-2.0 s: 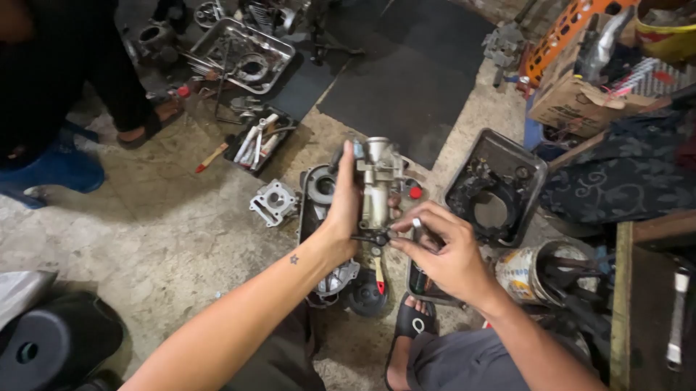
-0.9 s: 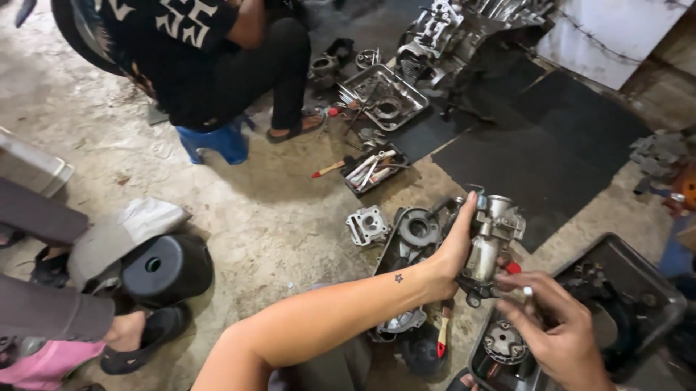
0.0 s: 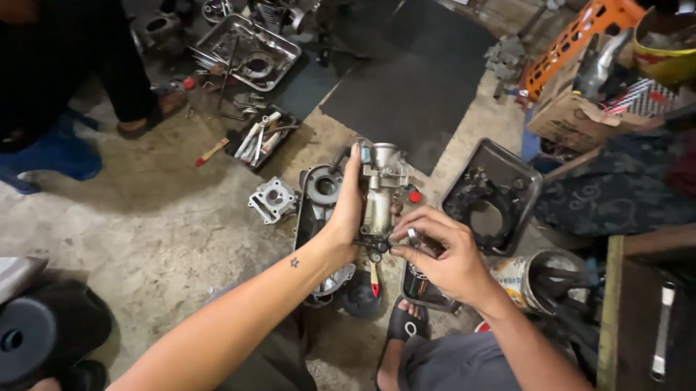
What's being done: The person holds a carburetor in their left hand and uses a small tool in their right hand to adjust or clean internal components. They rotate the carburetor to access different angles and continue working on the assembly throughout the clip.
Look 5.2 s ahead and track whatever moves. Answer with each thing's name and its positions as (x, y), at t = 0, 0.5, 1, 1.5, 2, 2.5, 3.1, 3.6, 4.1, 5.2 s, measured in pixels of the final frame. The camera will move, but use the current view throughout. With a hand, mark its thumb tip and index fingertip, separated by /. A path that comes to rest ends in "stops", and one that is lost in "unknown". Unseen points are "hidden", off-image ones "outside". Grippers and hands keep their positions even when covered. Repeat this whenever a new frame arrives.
right hand: (386, 245)/(392, 235) (389, 252)/(392, 227) (393, 234)/(390, 229) (391, 239)/(395, 227) (395, 242)/(391, 222) (392, 244)/(394, 233) (391, 244)/(392, 229) (390, 246)/(387, 220) (389, 243)/(391, 231) (394, 241)/(390, 228)

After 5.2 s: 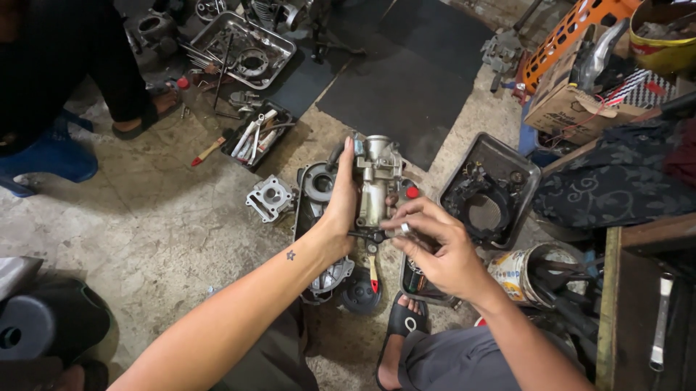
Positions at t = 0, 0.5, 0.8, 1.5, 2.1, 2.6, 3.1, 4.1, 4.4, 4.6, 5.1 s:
small metal ring wrench: (414, 235) (411, 230) (411, 230) (409, 230) (411, 230) (412, 233) (413, 233) (414, 235) (418, 228) (420, 221) (425, 218)
small metal bolt: (389, 234) (388, 232) (388, 232) (388, 233) (389, 232) (389, 234) (390, 233) (389, 233) (391, 224) (396, 217) (399, 219)
left hand: (351, 140)/(390, 176) (352, 137)/(391, 179) (352, 138)/(392, 180) (352, 138)/(391, 179) (349, 140)/(386, 175) (353, 137)/(390, 177) (351, 140)/(386, 175) (353, 141)/(389, 177) (343, 134)/(386, 174) (347, 133)/(379, 167) (360, 143)/(375, 169)
right hand: (389, 237)/(383, 224) (384, 240)/(388, 227) (382, 241)/(388, 227) (385, 244)/(391, 227) (384, 245)/(387, 216) (386, 240)/(386, 229) (385, 242)/(382, 223) (391, 236)/(383, 225) (390, 229)/(391, 221) (390, 224)/(396, 209) (399, 226)/(403, 222)

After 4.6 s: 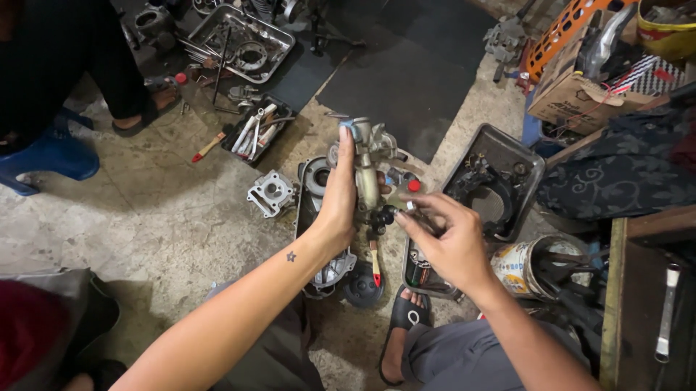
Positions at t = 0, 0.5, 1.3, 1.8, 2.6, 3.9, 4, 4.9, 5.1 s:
small metal ring wrench: (420, 215) (425, 213) (426, 214) (421, 218) (419, 228) (421, 234) (423, 236) (419, 240) (422, 234)
left hand: (345, 126)/(379, 161) (359, 136)/(375, 163) (358, 134)/(378, 161) (344, 127)/(378, 164) (345, 127)/(384, 169) (345, 132)/(384, 176) stops
right hand: (390, 218)/(395, 204) (399, 221)/(403, 217) (401, 220)/(405, 221) (396, 226)/(399, 208) (397, 222)/(388, 213) (390, 228)/(391, 218) (392, 229)/(391, 221) (389, 232)/(385, 209) (386, 228)/(392, 217)

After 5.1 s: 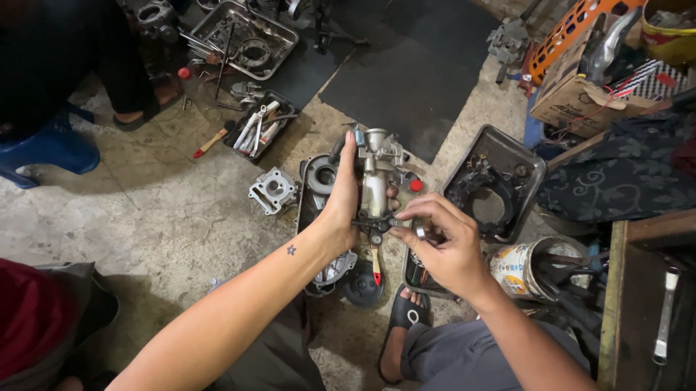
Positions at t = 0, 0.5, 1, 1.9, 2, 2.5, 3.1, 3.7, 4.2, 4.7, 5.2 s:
small metal ring wrench: (426, 234) (424, 238) (424, 240) (430, 244) (427, 247) (426, 244) (425, 243) (423, 251) (421, 233) (418, 230) (417, 237)
left hand: (349, 131)/(389, 174) (350, 134)/(391, 176) (351, 137)/(390, 176) (353, 132)/(396, 172) (353, 131)/(395, 172) (350, 131)/(393, 171) (348, 129)/(388, 168) (349, 131)/(387, 171) (345, 129)/(378, 162) stops
right hand: (390, 227)/(397, 215) (389, 227)/(390, 212) (391, 236)/(390, 208) (394, 228)/(394, 220) (401, 227)/(396, 221) (396, 224)/(400, 218) (395, 224)/(403, 216) (397, 221)/(394, 220) (399, 216)/(405, 219) stops

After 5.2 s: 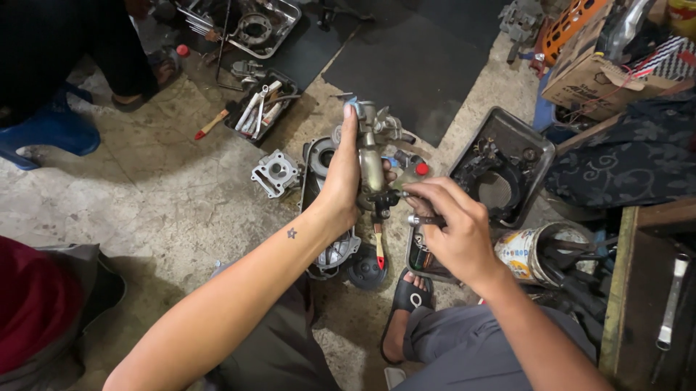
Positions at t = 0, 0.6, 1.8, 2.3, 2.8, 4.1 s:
silver metal carburetor: (372, 157) (378, 161) (277, 122) (275, 122) (273, 124) (242, 133)
small metal ring wrench: (424, 220) (427, 218) (447, 236) (429, 254) (421, 245) (315, 210)
left hand: (354, 107)/(380, 140) (359, 110)/(381, 145) (213, 87)/(284, 90) (203, 86)/(285, 99) (198, 89)/(280, 103) (154, 115)/(263, 118)
right hand: (410, 194)/(404, 190) (409, 205)/(408, 193) (435, 243)/(451, 243) (425, 261)/(421, 265) (411, 240)/(422, 254) (318, 221)/(305, 211)

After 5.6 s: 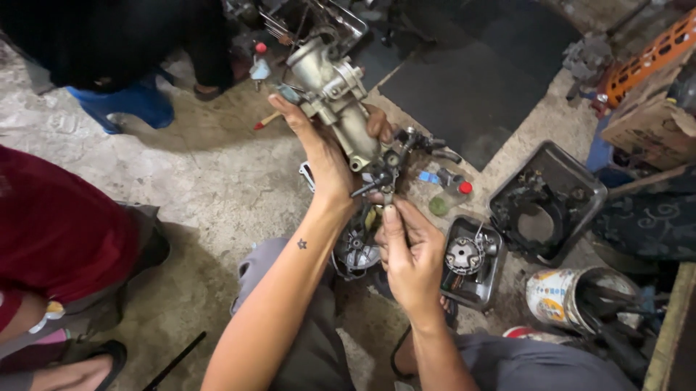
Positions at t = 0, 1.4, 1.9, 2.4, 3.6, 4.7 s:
silver metal carburetor: (346, 114) (341, 108) (342, 112) (357, 111) (359, 114) (357, 126)
small metal ring wrench: (388, 201) (383, 198) (382, 195) (388, 198) (392, 197) (411, 197)
left hand: (262, 110)/(370, 107) (281, 112)/(326, 85) (279, 105)/(277, 85) (302, 104)/(289, 77) (300, 104)/(296, 79) (311, 83)/(382, 129)
right hand: (391, 209)/(371, 199) (386, 209)/(366, 200) (385, 206)/(363, 196) (387, 205)/(367, 200) (397, 205)/(372, 200) (406, 208)/(390, 197)

